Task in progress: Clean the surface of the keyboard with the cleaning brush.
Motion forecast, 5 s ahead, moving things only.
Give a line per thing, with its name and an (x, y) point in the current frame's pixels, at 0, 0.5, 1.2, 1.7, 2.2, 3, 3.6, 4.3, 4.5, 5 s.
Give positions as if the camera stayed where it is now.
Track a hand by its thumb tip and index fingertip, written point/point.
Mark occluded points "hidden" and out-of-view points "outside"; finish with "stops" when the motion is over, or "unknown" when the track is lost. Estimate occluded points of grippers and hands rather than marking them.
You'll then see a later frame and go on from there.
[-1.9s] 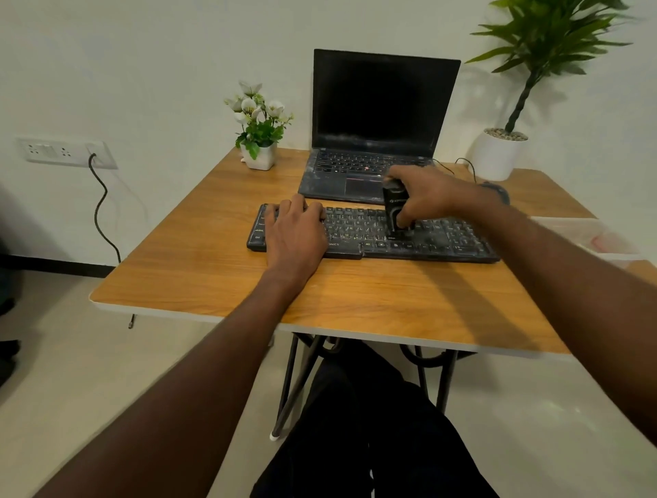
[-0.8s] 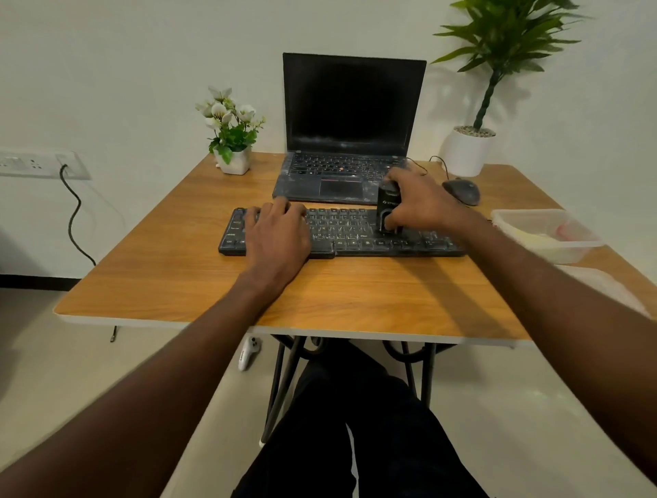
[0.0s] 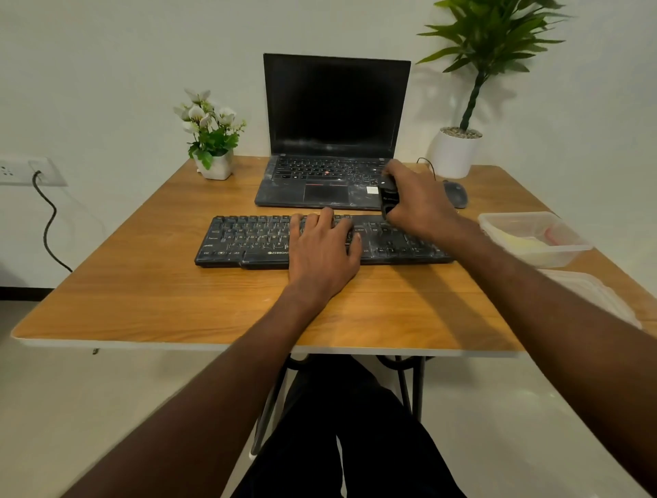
black cleaning brush: (388, 198) (386, 203) (401, 196) (404, 199) (402, 198) (409, 201) (414, 200) (411, 204) (421, 198) (405, 206)
left hand: (357, 233)/(348, 225) (365, 233)/(347, 227) (362, 234)/(345, 224) (361, 234)/(346, 223) (361, 233)/(347, 223) (363, 231)/(359, 216) (381, 237)/(370, 226) stops
right hand: (385, 216)/(383, 176) (382, 221)/(379, 182) (397, 215)/(398, 180) (394, 219)/(397, 166) (393, 215)/(416, 168) (404, 212)/(422, 168) (407, 215)/(420, 171) (409, 218)/(422, 174) (416, 217)/(425, 173) (407, 225)/(404, 181)

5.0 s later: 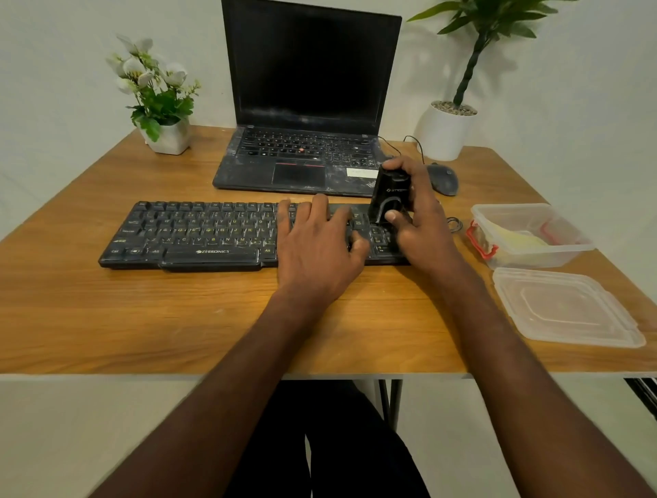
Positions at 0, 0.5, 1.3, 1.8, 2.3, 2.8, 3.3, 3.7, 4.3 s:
black cleaning brush: (390, 196) (414, 190) (412, 192) (402, 195) (390, 194) (383, 185) (412, 195) (408, 200) (419, 202)
right hand: (391, 219)/(389, 166) (411, 213)/(420, 152) (410, 212)/(417, 157) (401, 214)/(404, 157) (395, 214)/(384, 158) (391, 205)/(369, 155) (413, 218)/(405, 163) (414, 222)/(400, 168) (428, 224)/(410, 168)

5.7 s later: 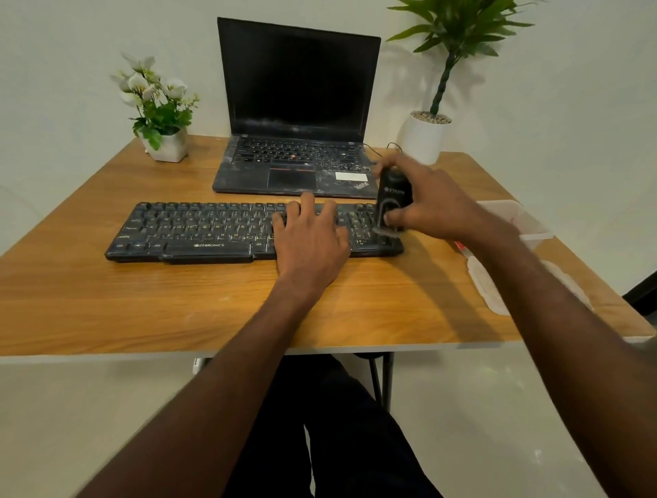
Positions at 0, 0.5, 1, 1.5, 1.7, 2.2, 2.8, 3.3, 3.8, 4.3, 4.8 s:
black cleaning brush: (392, 200) (362, 212) (377, 206) (383, 212) (391, 197) (376, 189) (389, 189) (401, 218) (409, 198) (239, 182) (126, 188)
left hand: (336, 223)/(325, 214) (330, 226)/(327, 211) (328, 226)/(327, 210) (325, 226)/(326, 210) (325, 225)/(326, 209) (327, 223)/(327, 208) (328, 223)/(326, 209) (328, 223)/(327, 208) (286, 216)/(287, 195) (152, 245)/(121, 188) (159, 265)/(138, 183)
right hand: (383, 218)/(376, 169) (365, 230)/(350, 187) (375, 227)/(368, 178) (377, 228)/(384, 182) (382, 217)/(396, 172) (370, 208)/(377, 164) (385, 206)/(386, 161) (390, 237)/(399, 190) (394, 207)/(422, 168) (231, 197)/(238, 141) (117, 204)/(115, 145)

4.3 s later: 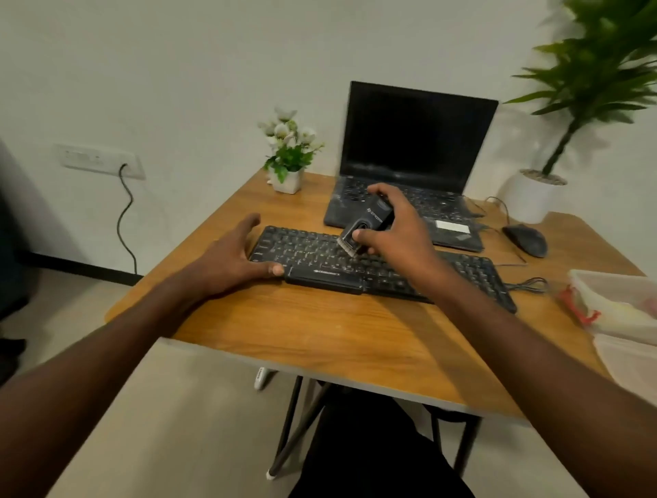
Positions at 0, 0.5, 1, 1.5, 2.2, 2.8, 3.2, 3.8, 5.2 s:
black cleaning brush: (365, 223) (272, 216) (278, 222) (277, 224) (263, 214) (310, 218) (308, 233) (300, 227) (317, 221)
left hand: (288, 268)/(261, 214) (284, 285)/(274, 211) (285, 284)/(268, 210) (285, 284)/(271, 212) (283, 280)/(269, 215) (283, 282)/(270, 218) (283, 281)/(271, 218) (282, 281)/(272, 219) (315, 267)/(285, 212)
right hand: (357, 235)/(371, 188) (263, 228)/(271, 181) (271, 236)/(276, 192) (272, 240)/(269, 191) (265, 234)/(253, 191) (309, 232)/(297, 189) (304, 250)/(299, 200) (295, 246)/(293, 198) (308, 236)/(317, 192)

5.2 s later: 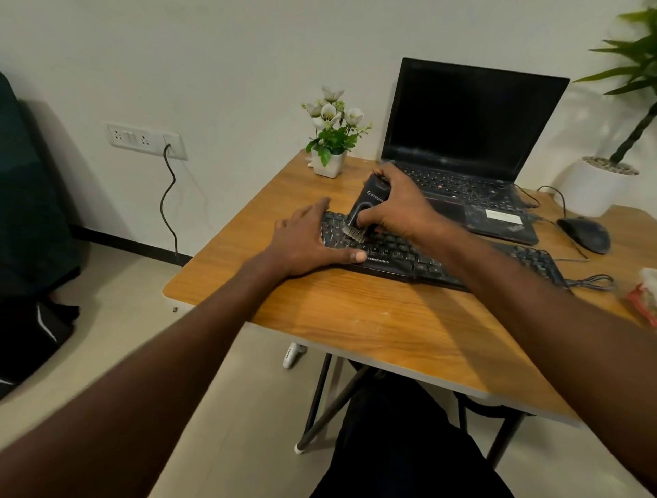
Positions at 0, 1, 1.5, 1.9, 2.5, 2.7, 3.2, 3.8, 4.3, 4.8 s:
black cleaning brush: (366, 205) (381, 212) (387, 224) (431, 221) (431, 232) (432, 225) (445, 222) (452, 234) (435, 239) (438, 248)
left hand: (365, 252)/(331, 196) (364, 254)/(333, 206) (364, 255)/(333, 207) (362, 255)/(334, 207) (373, 238)/(378, 220) stops
right hand: (357, 221)/(367, 175) (372, 236)/(372, 179) (390, 244)/(373, 197) (421, 242)/(419, 194) (423, 251)/(418, 206) (424, 243)/(421, 196) (436, 240)/(432, 190) (447, 254)/(433, 205) (428, 258)/(425, 209) (438, 266)/(416, 213)

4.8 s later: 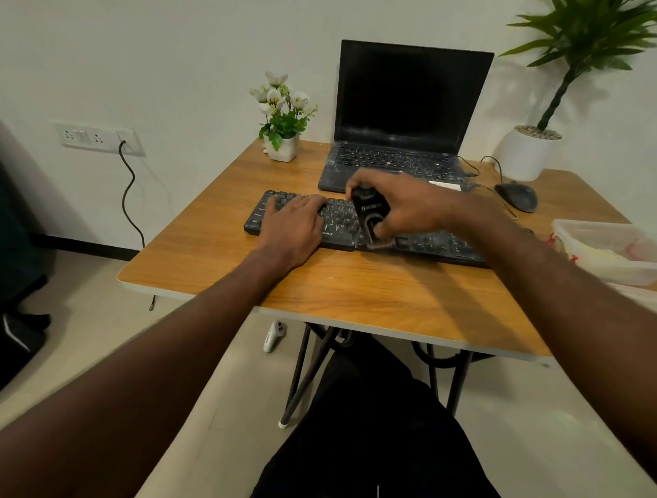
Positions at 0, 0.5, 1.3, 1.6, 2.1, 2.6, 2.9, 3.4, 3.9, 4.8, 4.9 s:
black cleaning brush: (372, 215) (421, 216) (385, 216) (366, 215) (270, 184) (249, 190) (283, 202) (303, 201) (337, 201) (394, 210) (417, 215)
left hand: (317, 212)/(325, 199) (318, 212)/(326, 200) (318, 212)/(325, 200) (308, 209)/(315, 195) (253, 235)/(269, 204) (255, 233)/(262, 208) (259, 234)/(270, 200) (287, 225)/(292, 209) (281, 229)/(305, 215) (357, 223)/(363, 207) (357, 226)/(362, 212)
right hand: (372, 230)/(349, 184) (413, 236)/(409, 189) (375, 232)/(377, 184) (356, 233)/(355, 186) (263, 202)/(262, 155) (248, 213)/(234, 169) (284, 220)/(265, 175) (299, 219)/(291, 171) (332, 221)/(325, 172) (388, 228)/(382, 183) (415, 231)/(399, 187)

